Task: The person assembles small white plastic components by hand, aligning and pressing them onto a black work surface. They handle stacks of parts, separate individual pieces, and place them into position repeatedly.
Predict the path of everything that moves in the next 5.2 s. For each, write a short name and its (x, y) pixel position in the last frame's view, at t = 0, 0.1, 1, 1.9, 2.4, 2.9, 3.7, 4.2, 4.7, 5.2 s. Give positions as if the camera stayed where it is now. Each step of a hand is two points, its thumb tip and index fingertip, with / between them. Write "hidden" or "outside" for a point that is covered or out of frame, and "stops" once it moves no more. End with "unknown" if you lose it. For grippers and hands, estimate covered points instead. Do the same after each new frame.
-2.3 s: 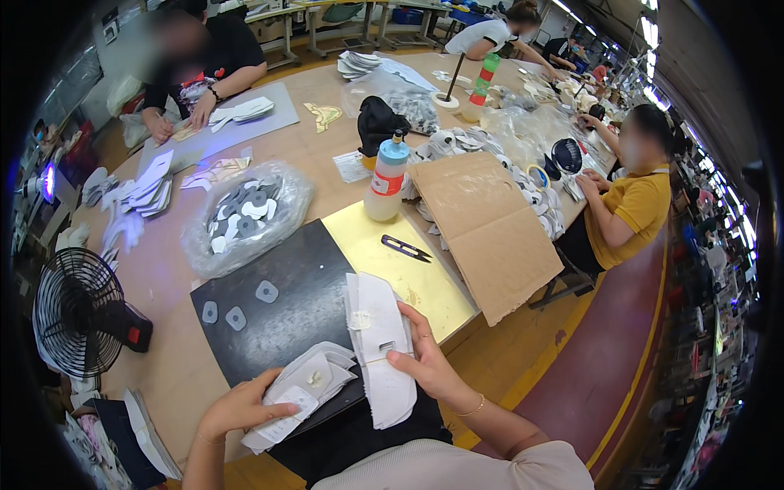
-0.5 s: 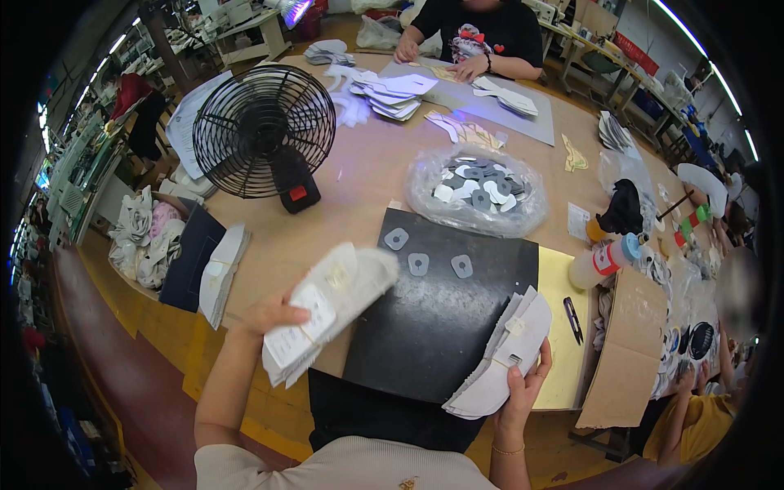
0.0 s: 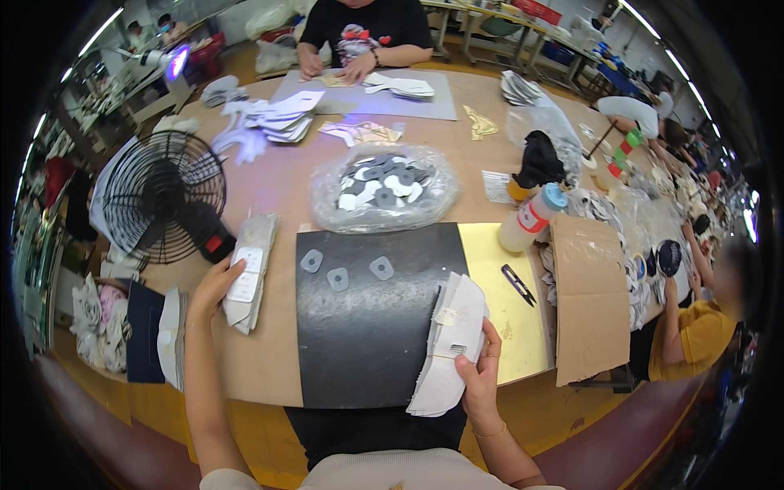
bundle of white pieces with rectangular slot: (448, 344) (451, 343) (442, 341) (410, 351) (412, 355) (413, 357) (397, 339) stops
left hand: (245, 262)/(248, 256) (245, 261)/(246, 256) (328, 328)/(326, 300) (415, 389)/(410, 339) (412, 368)/(417, 341) (417, 377)/(423, 344) (516, 412)/(527, 385) (518, 421)/(516, 402) (536, 406)/(535, 362) (516, 398)/(520, 373)
right hand: (457, 357)/(481, 318) (456, 358)/(481, 319) (443, 353)/(467, 313) (413, 371)/(440, 326) (455, 327)/(469, 294) (453, 328)/(453, 307) (445, 195)/(446, 192) (441, 193)/(446, 185) (489, 146)/(506, 126) (466, 166)/(484, 146)

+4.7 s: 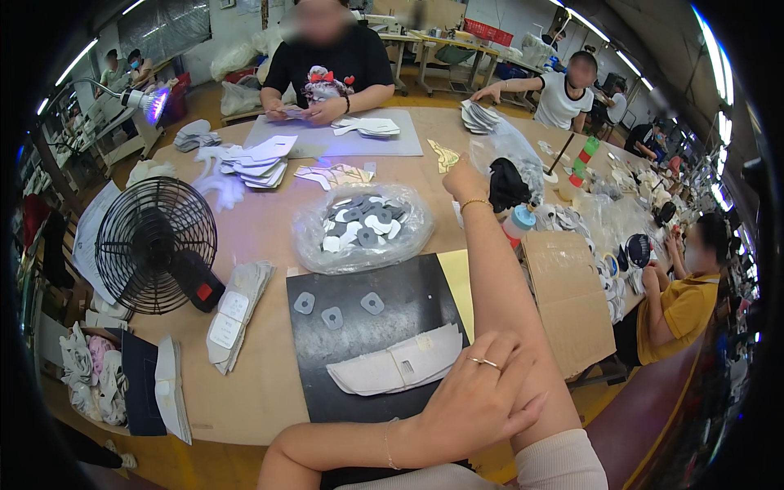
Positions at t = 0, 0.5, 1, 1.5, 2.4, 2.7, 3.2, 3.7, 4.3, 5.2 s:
left hand: (536, 397)/(525, 360) (515, 397)/(513, 373) (513, 424)/(504, 409) (510, 436)/(508, 424) (525, 436)/(526, 422) (513, 437)/(515, 422) (517, 450)/(529, 435) (510, 443)/(523, 424) (511, 460)/(536, 439) (520, 480)/(547, 434)
right hand: (450, 175)/(464, 154) (430, 197)/(445, 175) (413, 209)/(425, 193) (415, 209)/(427, 195) (417, 208)/(428, 195) (418, 208)/(429, 195) (413, 209)/(425, 198) (411, 209)/(422, 197) (408, 208)/(419, 199) (407, 209)/(417, 201)

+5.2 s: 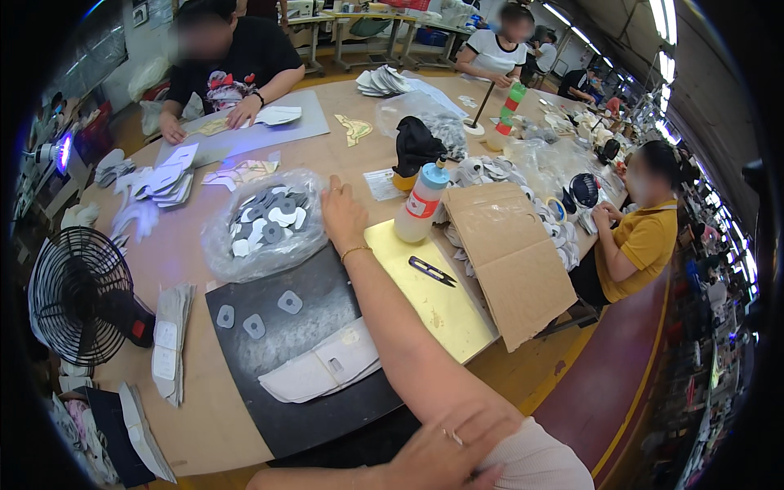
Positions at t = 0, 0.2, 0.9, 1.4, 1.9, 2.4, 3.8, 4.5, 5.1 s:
left hand: (491, 470)/(509, 418) (464, 409)/(469, 366) (480, 460)/(489, 390) (415, 419)/(393, 361) (374, 361)/(353, 330) (372, 362)/(352, 331) (378, 368)/(361, 329) (376, 367)/(358, 329) unknown
right hand: (323, 193)/(334, 182) (323, 194)/(334, 183) (326, 192)/(337, 182) (327, 192)/(337, 180) (329, 193)/(340, 186) (329, 193)/(340, 193) (333, 179)/(353, 148) (369, 149)/(389, 113) (369, 152)/(384, 111)

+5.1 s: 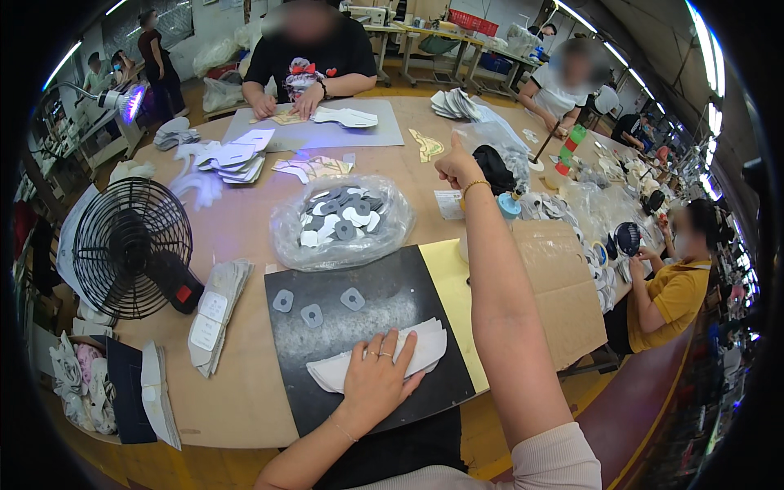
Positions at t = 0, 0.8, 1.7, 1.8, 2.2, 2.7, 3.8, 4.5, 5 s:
right hand: (441, 170)/(459, 134) (436, 169)/(455, 136) (439, 171)/(464, 143) (438, 172)/(463, 143) (398, 201)/(407, 171) (387, 224)/(396, 199) stops

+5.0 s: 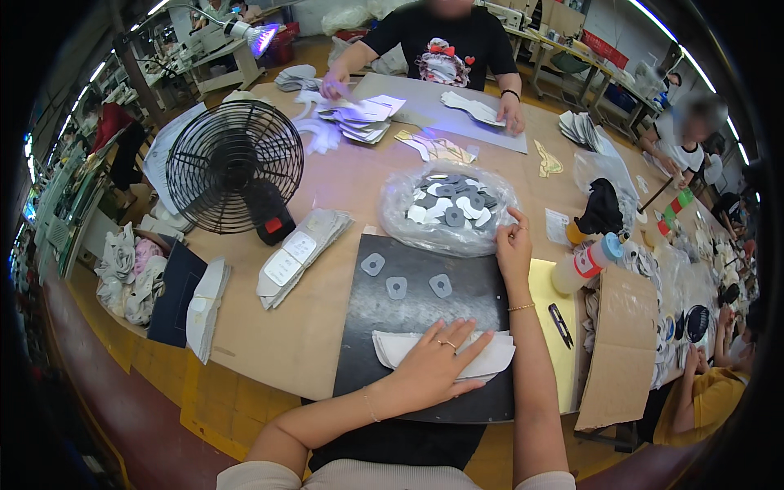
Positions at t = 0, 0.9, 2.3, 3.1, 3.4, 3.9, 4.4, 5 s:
bundle of white pieces with printed label: (300, 255) (300, 255) (300, 255) (300, 255) (300, 255) (312, 245) (342, 289) (386, 378)
bundle of white pieces with rectangular slot: (442, 352) (447, 361) (437, 383) (269, 345) (278, 343) stops
small piece of yellowish tape: hidden hidden hidden hidden hidden hidden (385, 278) (421, 373)
left hand: (482, 380)/(489, 332) (445, 373)/(433, 340) (449, 390)/(444, 375) (277, 352)/(279, 330) (287, 299)/(267, 266) (306, 274)/(282, 240) (315, 315)/(318, 261) (348, 394)/(375, 353)
right hand: (499, 226)/(508, 209) (494, 363)/(494, 351) (449, 418)/(457, 411) (439, 411)/(443, 408) (439, 410)/(442, 407) (441, 407)/(444, 404) (450, 391)/(472, 359) (431, 390)/(434, 370)

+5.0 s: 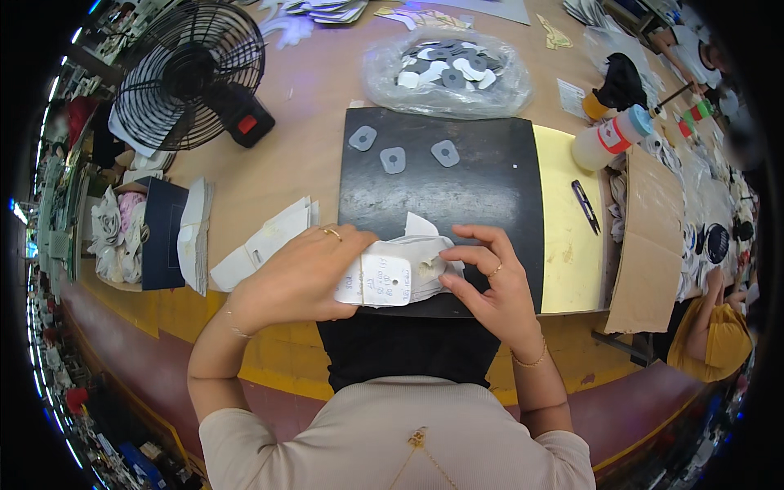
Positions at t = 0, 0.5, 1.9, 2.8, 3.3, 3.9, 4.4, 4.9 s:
bundle of white pieces with printed label: (387, 269) (383, 286) (391, 266) (387, 275) (390, 272) (383, 264) (377, 272) (389, 272)
small piece of yellowish tape: (430, 260) hidden (426, 250) (426, 242) (424, 242) (423, 237) (434, 237) (461, 188)
left hand: (350, 296)/(373, 242) (356, 312)/(379, 263) (367, 297)/(367, 245) (397, 301)/(371, 247) (412, 276)/(398, 233) (412, 300)/(419, 275) (421, 295)/(427, 266) (419, 294)/(428, 269)
right hand: (444, 280)/(445, 255) (425, 281)/(428, 262) (466, 259)/(459, 246) (438, 263)/(437, 241) (441, 253)/(435, 235) (442, 271)/(440, 261) (442, 243)/(446, 235) (474, 193)/(477, 188)

